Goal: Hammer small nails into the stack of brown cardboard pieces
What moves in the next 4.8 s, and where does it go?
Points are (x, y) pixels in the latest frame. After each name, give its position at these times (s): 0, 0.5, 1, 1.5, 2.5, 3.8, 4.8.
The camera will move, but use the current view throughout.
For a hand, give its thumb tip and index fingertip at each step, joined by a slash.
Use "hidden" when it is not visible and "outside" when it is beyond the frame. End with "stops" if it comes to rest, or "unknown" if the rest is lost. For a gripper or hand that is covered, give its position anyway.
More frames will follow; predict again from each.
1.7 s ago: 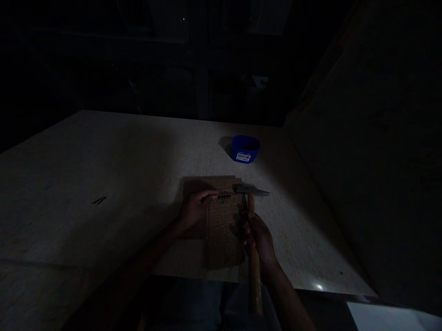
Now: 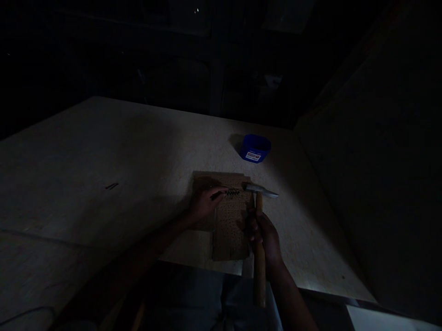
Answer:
hammer with wooden handle: (259, 217) (260, 217) (269, 217) (255, 216) (243, 209) (250, 219) (245, 210)
right hand: (257, 211)/(251, 213) (258, 211)/(251, 213) (264, 219)/(256, 211) (250, 224)/(244, 216) (238, 214)/(233, 209) (247, 221)/(241, 226) (239, 216)/(235, 209)

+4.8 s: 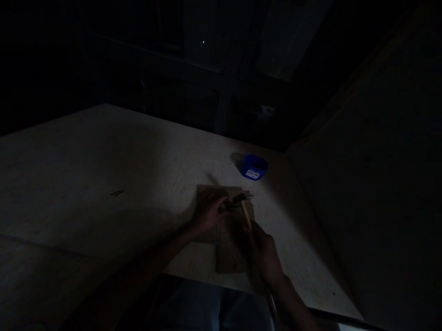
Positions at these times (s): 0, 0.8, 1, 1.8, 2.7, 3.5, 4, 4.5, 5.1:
hammer with wooden handle: (249, 223) (251, 223) (251, 224) (253, 229) (258, 227) (269, 233) (266, 235) (263, 233) (263, 231)
small dark nail: (115, 192) (115, 192) (115, 192) (115, 192) (115, 192) hidden hidden (171, 191) (228, 204)
left hand: (228, 212)/(229, 199) (227, 209)/(230, 204) (229, 209)/(231, 208) (227, 206)/(233, 207) (226, 211)/(230, 200) (119, 198)/(121, 194) (113, 198)/(121, 197) (166, 192)/(169, 186) (225, 204)/(226, 203)
right hand: (244, 228)/(239, 222) (247, 227)/(240, 225) (249, 228)/(246, 237) (252, 231)/(244, 232) (257, 228)/(250, 229) (263, 236)/(257, 233) (260, 235)/(256, 242) (260, 233)/(253, 232) (260, 229)/(253, 230)

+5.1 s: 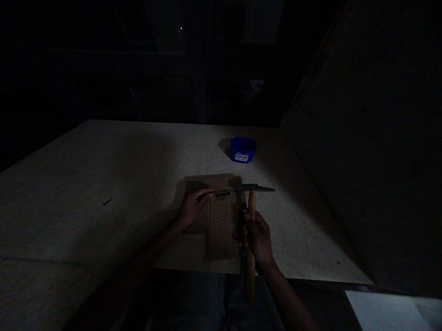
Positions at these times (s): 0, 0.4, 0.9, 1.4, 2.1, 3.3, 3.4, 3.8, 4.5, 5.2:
hammer with wooden handle: (251, 214) (251, 213) (251, 214) (250, 214) (250, 214) (248, 216) (248, 216) (246, 216) (240, 212) (234, 209)
right hand: (247, 213)/(243, 215) (245, 213)/(242, 216) (245, 213)/(242, 214) (244, 214)/(242, 216) (244, 214)/(241, 215) (241, 216)/(239, 215) (240, 216)/(239, 215) (238, 217)/(238, 216) (233, 217)/(234, 222) (228, 216)/(224, 212)

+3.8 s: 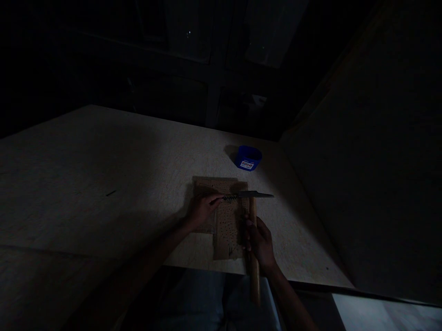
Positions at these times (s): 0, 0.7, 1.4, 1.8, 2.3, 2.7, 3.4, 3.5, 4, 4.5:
hammer with wooden handle: (253, 219) (252, 214) (246, 211) (242, 212) (239, 213) (242, 211) (256, 215) (257, 215) (254, 215) (258, 217)
left hand: (221, 200)/(224, 197) (219, 200)/(223, 195) (219, 202)/(221, 198) (219, 201)/(220, 196) (218, 201)/(220, 194) (219, 200)/(221, 194) (222, 199)/(224, 199) (222, 199)/(224, 199) (223, 201)/(224, 196) (196, 199)/(200, 190)
right hand: (248, 219)/(244, 218) (248, 218)/(245, 223) (242, 216)/(235, 213) (237, 216)/(231, 214) (235, 218)/(229, 219) (238, 215)/(234, 220) (254, 213)/(248, 214) (254, 213)/(249, 215) (251, 214)/(247, 216) (255, 214)/(250, 214)

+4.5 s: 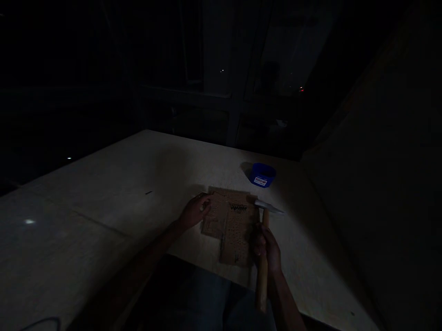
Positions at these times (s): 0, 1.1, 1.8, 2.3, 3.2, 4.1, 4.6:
small dark nail: (148, 192) hidden hidden (233, 202) (233, 203) stops
left hand: (210, 204)/(214, 198) (195, 193)/(196, 195) (226, 201)/(224, 200) (231, 203)/(231, 202) (229, 204)/(231, 204) stops

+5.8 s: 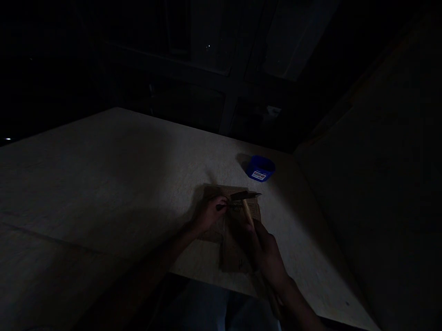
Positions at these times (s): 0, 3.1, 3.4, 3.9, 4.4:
hammer with wooden handle: (251, 222) (345, 289) (342, 294) (293, 235) (282, 220)
stack of brown cardboard pieces: (231, 224) hidden (304, 227) stops
right hand: (247, 225)/(239, 219) (352, 310)/(332, 284) (352, 317)/(328, 283) (294, 243)/(287, 230) (282, 219)/(276, 218)

